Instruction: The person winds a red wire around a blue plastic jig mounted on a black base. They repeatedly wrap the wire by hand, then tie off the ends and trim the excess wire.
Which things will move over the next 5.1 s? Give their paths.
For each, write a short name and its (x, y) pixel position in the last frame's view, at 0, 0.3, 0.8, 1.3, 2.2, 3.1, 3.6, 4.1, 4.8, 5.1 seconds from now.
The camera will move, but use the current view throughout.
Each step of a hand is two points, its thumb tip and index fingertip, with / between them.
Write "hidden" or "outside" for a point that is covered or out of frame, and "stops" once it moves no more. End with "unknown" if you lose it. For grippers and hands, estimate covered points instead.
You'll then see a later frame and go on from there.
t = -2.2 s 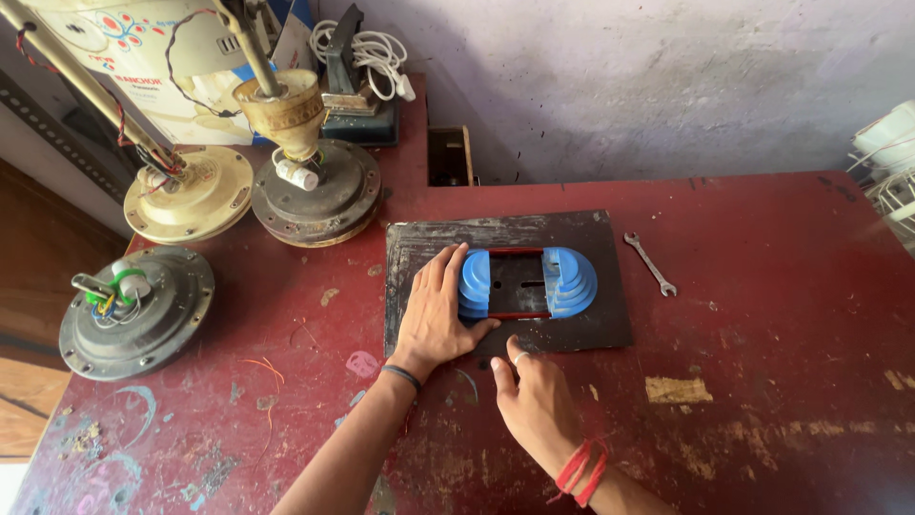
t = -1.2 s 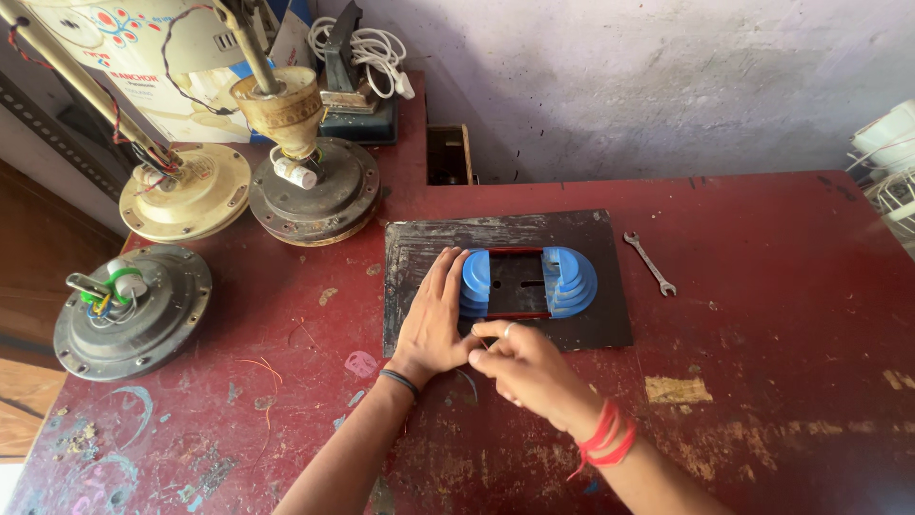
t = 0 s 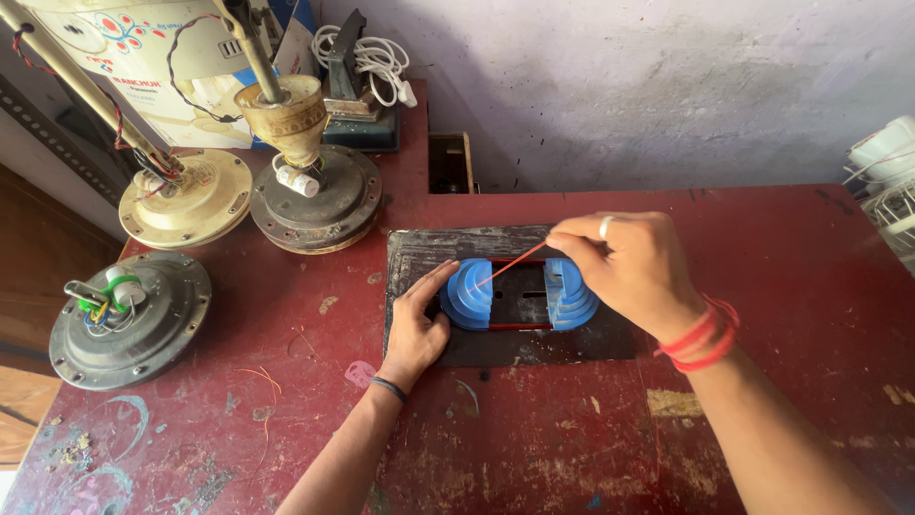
left hand: (433, 318)/(457, 263) (432, 311)/(443, 258) (429, 296)/(436, 266) (428, 300)/(448, 274) (437, 313)/(456, 274) (483, 331)/(463, 256) (511, 349)/(460, 260) (498, 330)/(458, 264) (460, 329)/(460, 266) (442, 325)/(457, 265)
right hand: (556, 237)/(556, 229) (526, 199)/(534, 198) (527, 215)/(547, 216) (560, 253)/(574, 251) (611, 322)/(608, 322) (551, 346)/(563, 328) (465, 382)/(494, 361) (452, 397)/(489, 381) (572, 289)/(560, 314) (534, 284)/(520, 303)

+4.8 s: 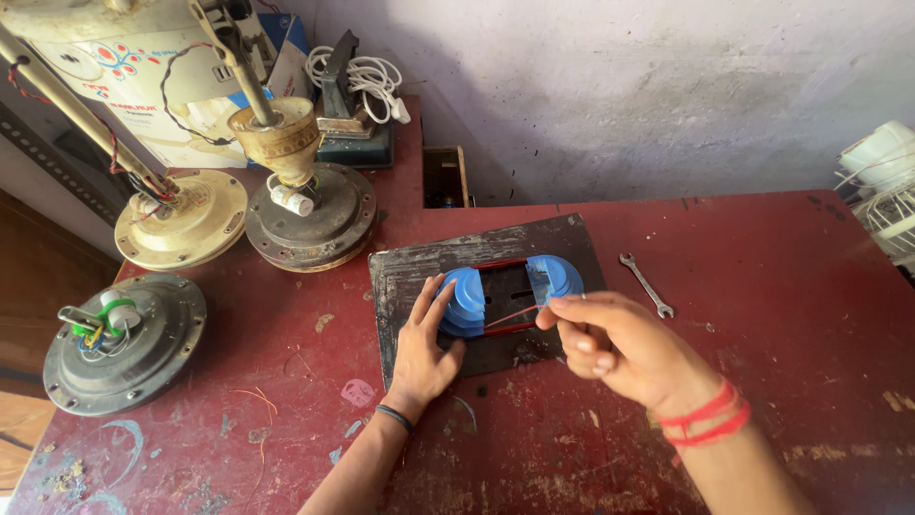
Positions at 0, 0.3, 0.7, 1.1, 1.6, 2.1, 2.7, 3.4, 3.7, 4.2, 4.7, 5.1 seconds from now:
left hand: (454, 343)/(453, 280) (435, 340)/(450, 279) (422, 312)/(428, 280) (423, 300)/(424, 288) (424, 297)/(422, 294) (427, 326)/(437, 277) (489, 346)/(457, 270) (512, 359)/(449, 272) (476, 352)/(454, 273) (456, 346)/(458, 276) (422, 318)/(433, 283) (423, 309)/(427, 288)
right hand: (563, 303)/(552, 328) (524, 299)/(510, 318) (508, 232)/(510, 227) (506, 227)/(532, 230) (515, 241)/(542, 246) (580, 269)/(592, 284) (577, 338)/(580, 322) (443, 414)/(448, 391) (449, 406)/(451, 376) (526, 351)/(507, 365) (521, 227)/(523, 220) (514, 213)/(530, 210)

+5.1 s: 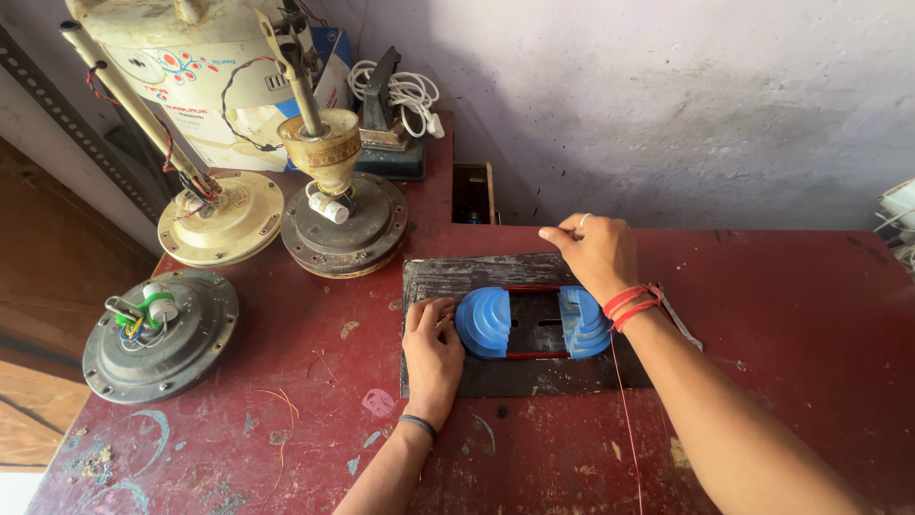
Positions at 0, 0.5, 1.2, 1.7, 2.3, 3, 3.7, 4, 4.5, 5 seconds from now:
left hand: (447, 321)/(452, 300) (447, 322)/(457, 308) (479, 363)/(472, 287) (524, 376)/(473, 284) (543, 397)/(474, 286) (483, 363)/(480, 290) (446, 333)/(461, 291) (444, 316)/(442, 292) (448, 324)/(457, 300) (479, 359)/(470, 288)
right hand: (543, 231)/(558, 229) (556, 257)/(577, 247) (630, 335)/(628, 324) (558, 386)/(566, 369) (450, 463)/(482, 414) (504, 393)/(509, 415) (519, 277)/(519, 277) (508, 253)/(530, 252) (554, 273)/(571, 269) (614, 306)/(626, 313)

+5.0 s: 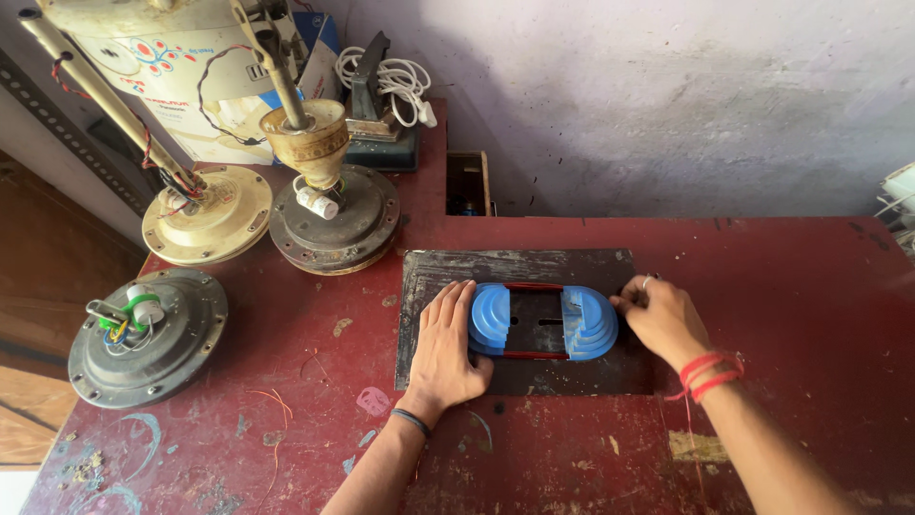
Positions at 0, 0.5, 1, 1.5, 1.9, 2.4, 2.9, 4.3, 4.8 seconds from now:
left hand: (479, 355)/(469, 281) (507, 358)/(471, 277) (534, 390)/(476, 281) (519, 369)/(474, 285) (477, 356)/(485, 289) (453, 340)/(471, 286) (448, 309)/(452, 284) (521, 356)/(478, 280) (521, 357)/(478, 278)
right hand: (616, 298)/(628, 305) (602, 377)/(604, 356) (482, 422)/(500, 387) (483, 436)/(502, 409) (537, 404)/(518, 400) (526, 312)/(530, 310) (507, 259)/(532, 253) (623, 283)/(622, 291) (594, 365)/(593, 355)

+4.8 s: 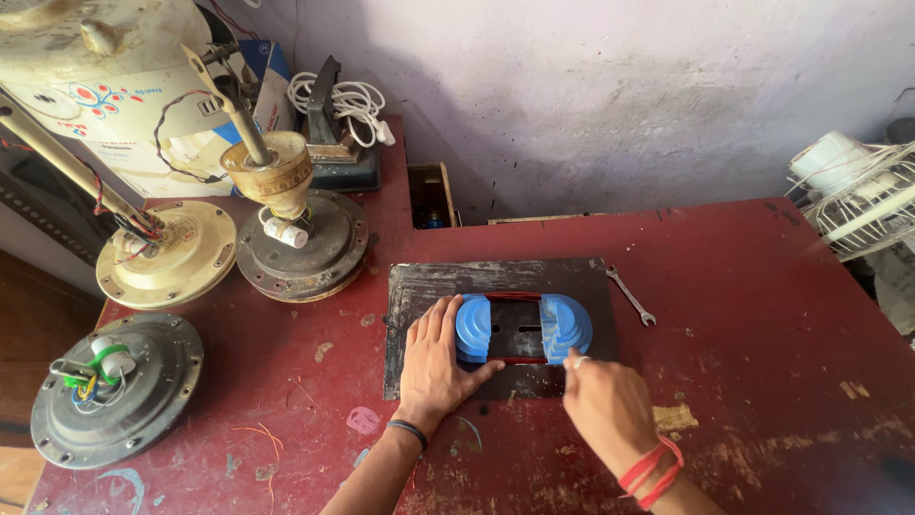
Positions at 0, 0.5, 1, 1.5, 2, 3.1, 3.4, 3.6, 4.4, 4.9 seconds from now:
short thin copper wire piece: (273, 436) (273, 436) (273, 436) (273, 436) (273, 436) (278, 426) (276, 426) (267, 416) (276, 400) (275, 395)
longer thin copper wire piece: (272, 472) (272, 472) (272, 472) (272, 472) (272, 472) (272, 472) (270, 466) (316, 440) (330, 439) (330, 439)
left hand: (503, 366)/(455, 294) (503, 364)/(456, 294) (502, 362)/(456, 296) (500, 358)/(452, 294) (499, 367)/(450, 296) (269, 427)/(272, 413) (267, 423)/(268, 416) (265, 416)/(269, 410) (269, 399)/(278, 374) (279, 395)/(283, 389)
right hand: (572, 367)/(571, 357) (546, 307)/(550, 299) (550, 286)/(561, 278) (580, 339)/(596, 360) (585, 342)/(570, 362) (557, 357)/(550, 356) (519, 383)/(516, 385) (507, 387)/(506, 389) (468, 411)/(467, 416) (460, 418)/(462, 422)

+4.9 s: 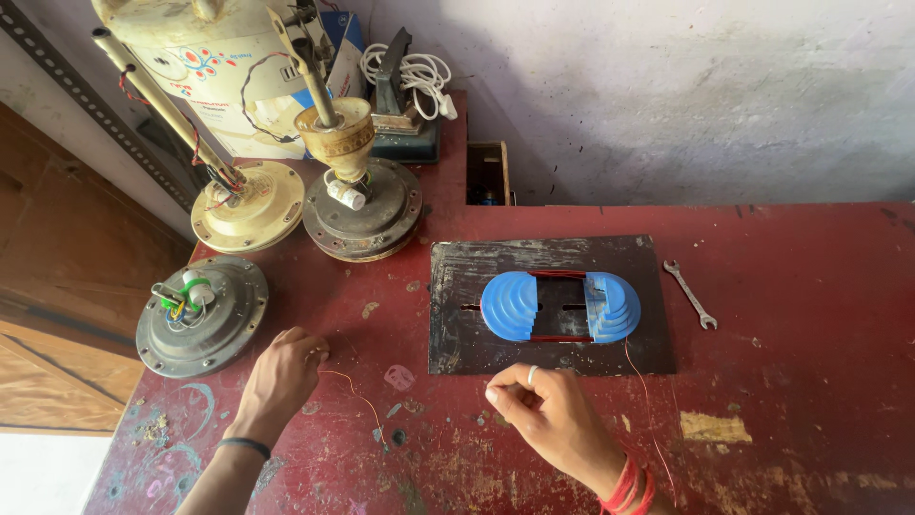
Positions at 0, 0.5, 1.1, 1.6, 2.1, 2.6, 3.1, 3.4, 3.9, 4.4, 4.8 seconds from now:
short thin copper wire piece: (317, 353) (317, 354) (316, 355) (375, 331) (455, 298) (517, 285) (523, 303) (556, 299) (557, 337) (575, 233) (578, 196)
left hand: (321, 355)/(324, 350) (307, 359)/(325, 340) (317, 356)/(320, 351) (312, 374)/(314, 353) (432, 277)/(437, 290) (504, 270)/(515, 276) (504, 276)/(517, 287) (543, 310)/(551, 309) (537, 323)/(531, 333) (556, 231)/(558, 244) (565, 208)/(570, 205)
right hand: (491, 392)/(492, 397) (506, 384)/(505, 392) (508, 384)/(507, 392) (508, 384)/(505, 391) (494, 324)/(493, 303) (513, 295)/(501, 302) (521, 316)/(510, 324) (554, 323)/(540, 329) (574, 336)/(567, 336) (621, 235)/(611, 219) (586, 204)/(583, 200)

